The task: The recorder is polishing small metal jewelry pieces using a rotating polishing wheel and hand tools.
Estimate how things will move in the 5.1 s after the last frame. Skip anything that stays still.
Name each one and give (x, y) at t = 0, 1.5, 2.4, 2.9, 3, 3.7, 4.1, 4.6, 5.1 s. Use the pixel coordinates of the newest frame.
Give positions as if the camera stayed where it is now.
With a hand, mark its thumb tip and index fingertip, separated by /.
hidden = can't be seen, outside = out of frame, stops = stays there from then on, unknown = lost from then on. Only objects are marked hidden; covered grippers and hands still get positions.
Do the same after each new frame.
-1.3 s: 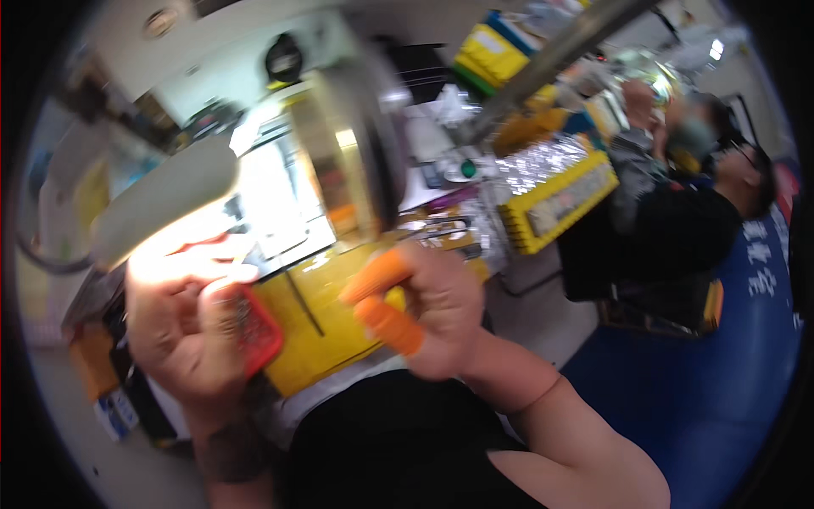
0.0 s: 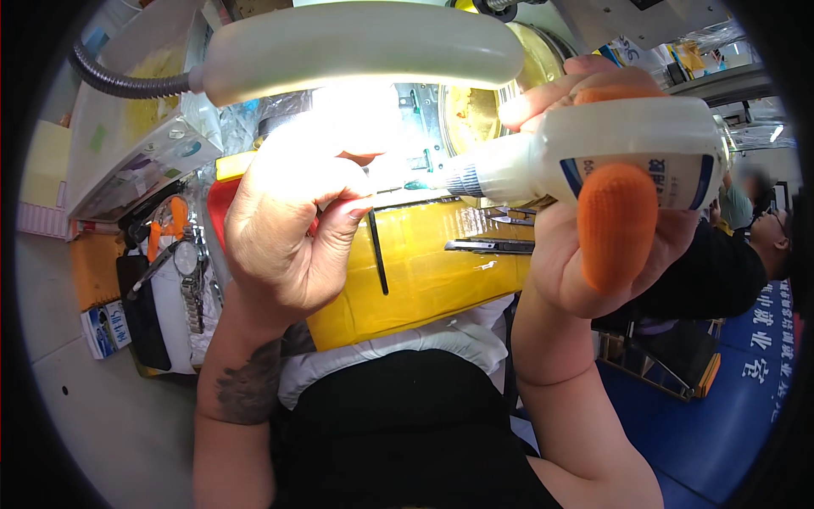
white glue bottle: (598, 155) (677, 134) stops
black utility knife: (496, 246) (499, 242) (513, 281) (494, 289) (495, 289) (494, 290) (534, 301) (492, 244) (492, 244)
thin clear line with tied hook: (379, 191) (367, 173) (373, 182) (372, 182) (372, 182) (374, 181) (365, 184) (382, 213) (413, 222)
left hand: (350, 192)/(355, 180) (338, 182)/(343, 173) (341, 183)/(352, 179) (350, 184)/(352, 175) (350, 185)/(352, 175) (357, 184)/(360, 174) (339, 190)/(346, 191) (360, 210)/(353, 207) (366, 223)/(359, 214)
right hand: (618, 193)/(609, 86) (535, 262)/(547, 241) (493, 282)/(501, 248) (472, 276)/(476, 249) (471, 276)/(476, 248) (466, 283)/(473, 251) (533, 326)/(527, 287) (532, 255)/(545, 231) (471, 221)/(489, 225)

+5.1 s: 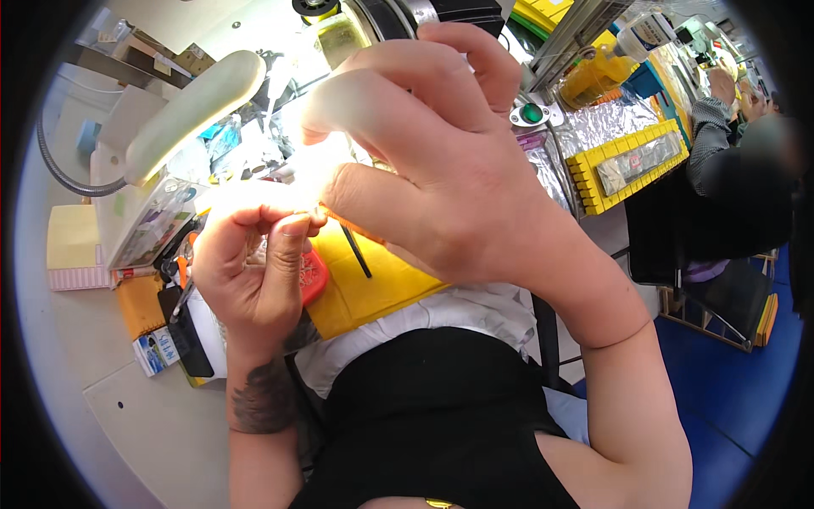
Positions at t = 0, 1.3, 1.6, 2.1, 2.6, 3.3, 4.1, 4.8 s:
thin clear line with tied hook: (318, 211) (353, 51) (361, 43) hidden hidden hidden hidden hidden
thin clear line: hidden hidden hidden hidden hidden hidden (566, 57) (515, 55)
left hand: (295, 222)/(288, 216) (302, 114)/(298, 111) (300, 110)/(299, 107) (668, 131)/(679, 87) (602, 225)/(595, 227) (335, 317)/(333, 315) (446, 251)/(441, 255) (399, 307)/(396, 299)
right hand: (351, 197)/(379, 195) (382, 82)/(363, 74) (385, 93)/(357, 84) unknown

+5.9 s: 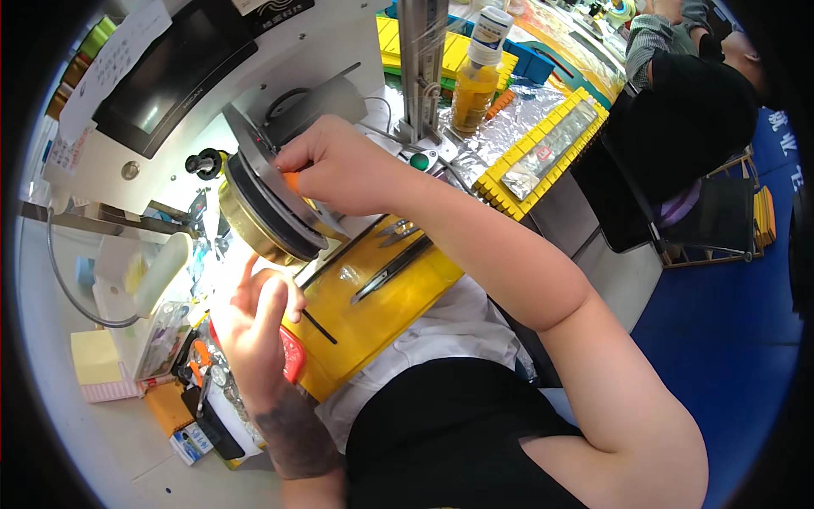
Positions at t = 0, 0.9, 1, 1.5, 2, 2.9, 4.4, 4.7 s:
thin clear line: (276, 168) (249, 311) (248, 326) (249, 394) (331, 312) (342, 311) (235, 343) (235, 345)
small metal hook: hidden hidden hidden hidden hidden (254, 347) (230, 347) (228, 351)
left hand: (277, 282)/(271, 252) (219, 318)/(216, 319) (217, 318)/(214, 321) (220, 347)/(225, 345) (181, 292)/(182, 290) (250, 350)/(245, 345) (230, 354)/(224, 348) (230, 355)/(222, 355)
right hand: (291, 185)/(271, 187) (241, 288)/(238, 286) (239, 281)/(231, 277) (280, 409)/(273, 410) (343, 320)/(346, 311) (353, 315)/(356, 312) (252, 344)/(243, 338) (251, 347)/(246, 340)

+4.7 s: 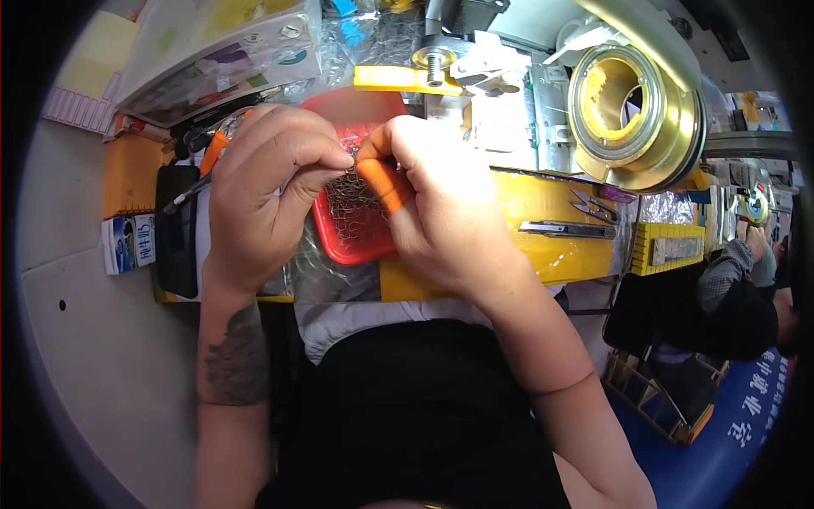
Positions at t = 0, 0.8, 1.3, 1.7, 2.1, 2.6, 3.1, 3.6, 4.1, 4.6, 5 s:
left hand: (347, 166)/(338, 157) (477, 30)/(484, 33) (437, 58)/(476, 26) (445, 66)/(478, 31) (439, 73)/(480, 28) (441, 119)/(470, 29) (382, 78)/(390, 21) (556, 209)/(568, 147) (376, 57)/(359, 60) (375, 78)/(370, 85) (357, 91)/(349, 97)
right hand: (378, 179)/(386, 166) (529, 77)/(530, 86) (553, 69)/(531, 78) (537, 71)/(516, 73) (515, 77)/(510, 68) (492, 77)/(493, 67) (518, 86)/(517, 66) (657, 189)/(647, 169) (662, 142)/(659, 125) (657, 124)/(650, 119) (654, 174)/(644, 162)

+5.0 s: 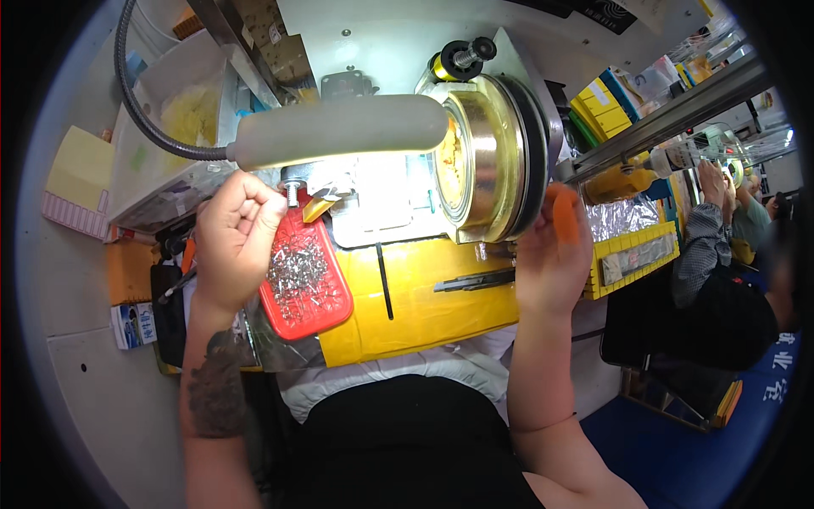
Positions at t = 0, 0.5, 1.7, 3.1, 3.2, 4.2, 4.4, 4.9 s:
left hand: (271, 203)/(266, 209) (277, 162)/(288, 119) (310, 215)/(285, 150) (327, 248)/(331, 159) (326, 247)/(331, 158) (297, 132)/(316, 112) (349, 155)/(357, 142) (335, 134)/(334, 125)
right hand: (564, 198)/(551, 189) (435, 334)/(446, 324) (370, 181)/(364, 173) (357, 168)/(355, 152) (357, 168)/(355, 151) (347, 218)/(346, 181) (354, 190)/(352, 156) (365, 238)/(362, 211)

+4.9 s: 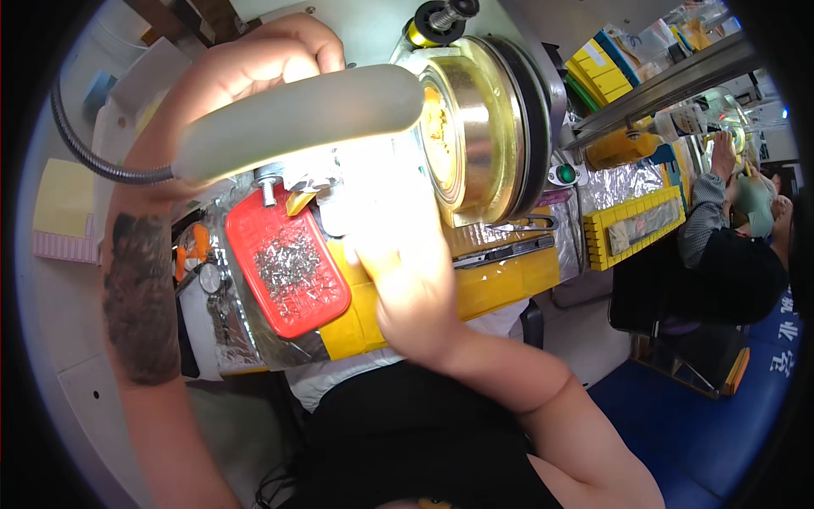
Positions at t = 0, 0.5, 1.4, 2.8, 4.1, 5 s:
black thread snips: (524, 225) (524, 225) (524, 225) (524, 225) (578, 230) (586, 217)
thin clear line: hidden hidden (357, 216) hidden (272, 146) (308, 156)
left hand: (314, 118)/(313, 107) (333, 225)/(330, 213) (321, 216)/(321, 204) (314, 218)/(318, 214) (230, 144)/(224, 149) (294, 181)/(286, 165)
right hand: (360, 226)/(354, 197) (402, 273)/(396, 261) (395, 232)/(385, 212) (419, 288)/(397, 255) (596, 225)/(586, 217) (602, 220)/(597, 207)

